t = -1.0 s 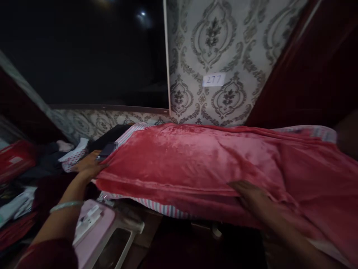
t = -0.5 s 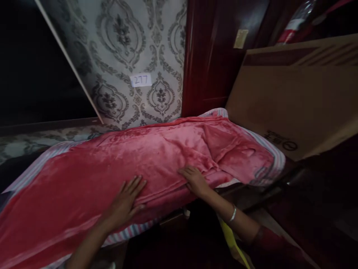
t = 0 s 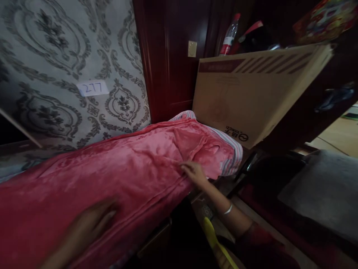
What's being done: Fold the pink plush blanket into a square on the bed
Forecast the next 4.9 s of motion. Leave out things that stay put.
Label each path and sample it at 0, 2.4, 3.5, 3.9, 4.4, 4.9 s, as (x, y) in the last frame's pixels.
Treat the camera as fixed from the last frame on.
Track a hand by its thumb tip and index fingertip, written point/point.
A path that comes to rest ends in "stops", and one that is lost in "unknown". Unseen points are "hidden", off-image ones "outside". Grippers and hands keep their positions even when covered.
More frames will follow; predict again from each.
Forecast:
pink plush blanket: (115, 179) (112, 183) (109, 192) (107, 192) (108, 193) (99, 199)
right hand: (183, 167)/(178, 167) (181, 147)/(182, 144) (203, 159)/(200, 157) (202, 170)/(198, 167) (207, 190)/(196, 180) (209, 188)/(202, 183)

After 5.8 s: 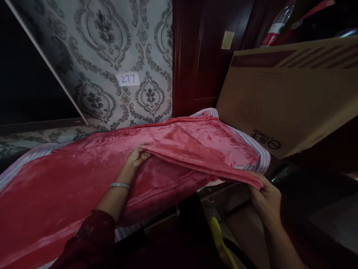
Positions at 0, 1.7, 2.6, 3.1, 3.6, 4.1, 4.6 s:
pink plush blanket: (131, 168) (177, 149) (181, 152) (186, 147) (195, 146) (194, 141) (178, 136)
left hand: (148, 149)/(148, 143) (216, 113)/(219, 107) (199, 119)/(198, 120) (209, 111)/(208, 112) unknown
right hand: (246, 181)/(241, 177) (260, 133)/(262, 137) (260, 138)/(261, 139) stops

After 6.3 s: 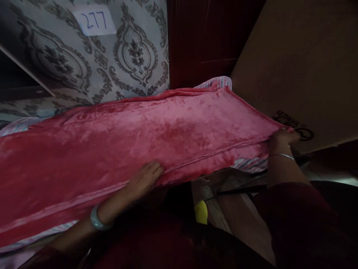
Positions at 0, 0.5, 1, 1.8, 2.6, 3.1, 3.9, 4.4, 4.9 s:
pink plush blanket: (140, 146) (156, 144) (136, 145) (133, 138) (144, 140) (146, 140) (149, 136) (151, 135) (146, 129)
left hand: (158, 173)/(164, 174) (113, 187)/(120, 186) (132, 149)/(137, 142) (161, 128)/(160, 119) (153, 110)/(151, 105) (152, 112)/(150, 107) (154, 109)/(151, 106) unknown

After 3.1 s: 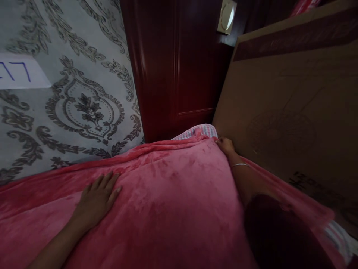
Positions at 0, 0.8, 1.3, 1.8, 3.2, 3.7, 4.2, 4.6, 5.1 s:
pink plush blanket: (112, 224) (115, 221) (116, 222) (105, 217) (134, 235) stops
right hand: (215, 140)/(217, 141) (234, 150)/(236, 154) (257, 168)/(260, 170) (282, 184)/(291, 186) unknown

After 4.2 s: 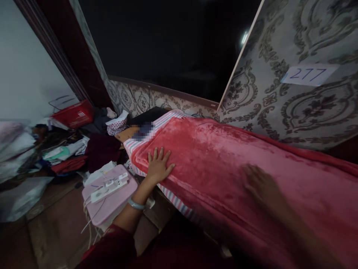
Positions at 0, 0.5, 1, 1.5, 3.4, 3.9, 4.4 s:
pink plush blanket: (266, 187) (266, 187) (266, 187) (266, 187) (262, 193) hidden hidden
left hand: (175, 164)/(170, 151) (175, 165)/(170, 152) (164, 160)/(156, 150) (194, 140)/(194, 134) (175, 116)/(171, 118) unknown
right hand: (240, 182)/(236, 167) (206, 190)/(198, 175) (189, 182)/(184, 169) (186, 183)/(182, 167) (266, 154)/(269, 150) (266, 154)/(269, 150) (245, 157)/(243, 150)

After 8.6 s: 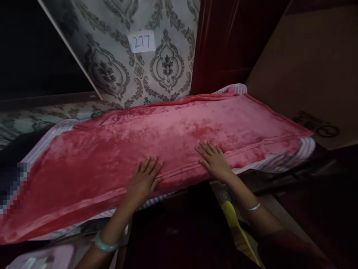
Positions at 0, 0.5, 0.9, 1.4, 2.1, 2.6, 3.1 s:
pink plush blanket: (168, 146) (168, 146) (169, 141) (159, 140) (161, 134) (157, 136) (157, 136)
left hand: (160, 176)/(163, 164) (177, 167)/(181, 162) (173, 170)/(178, 171) (206, 156)/(210, 154) (222, 149)/(220, 150) (232, 150)/(236, 141) (202, 132)/(202, 123)
right hand: (199, 159)/(195, 149) (196, 161)/(189, 155) (202, 161)/(190, 159) (232, 148)/(225, 139) (244, 143)/(238, 139) (255, 138)/(252, 131) (207, 137)/(208, 127)

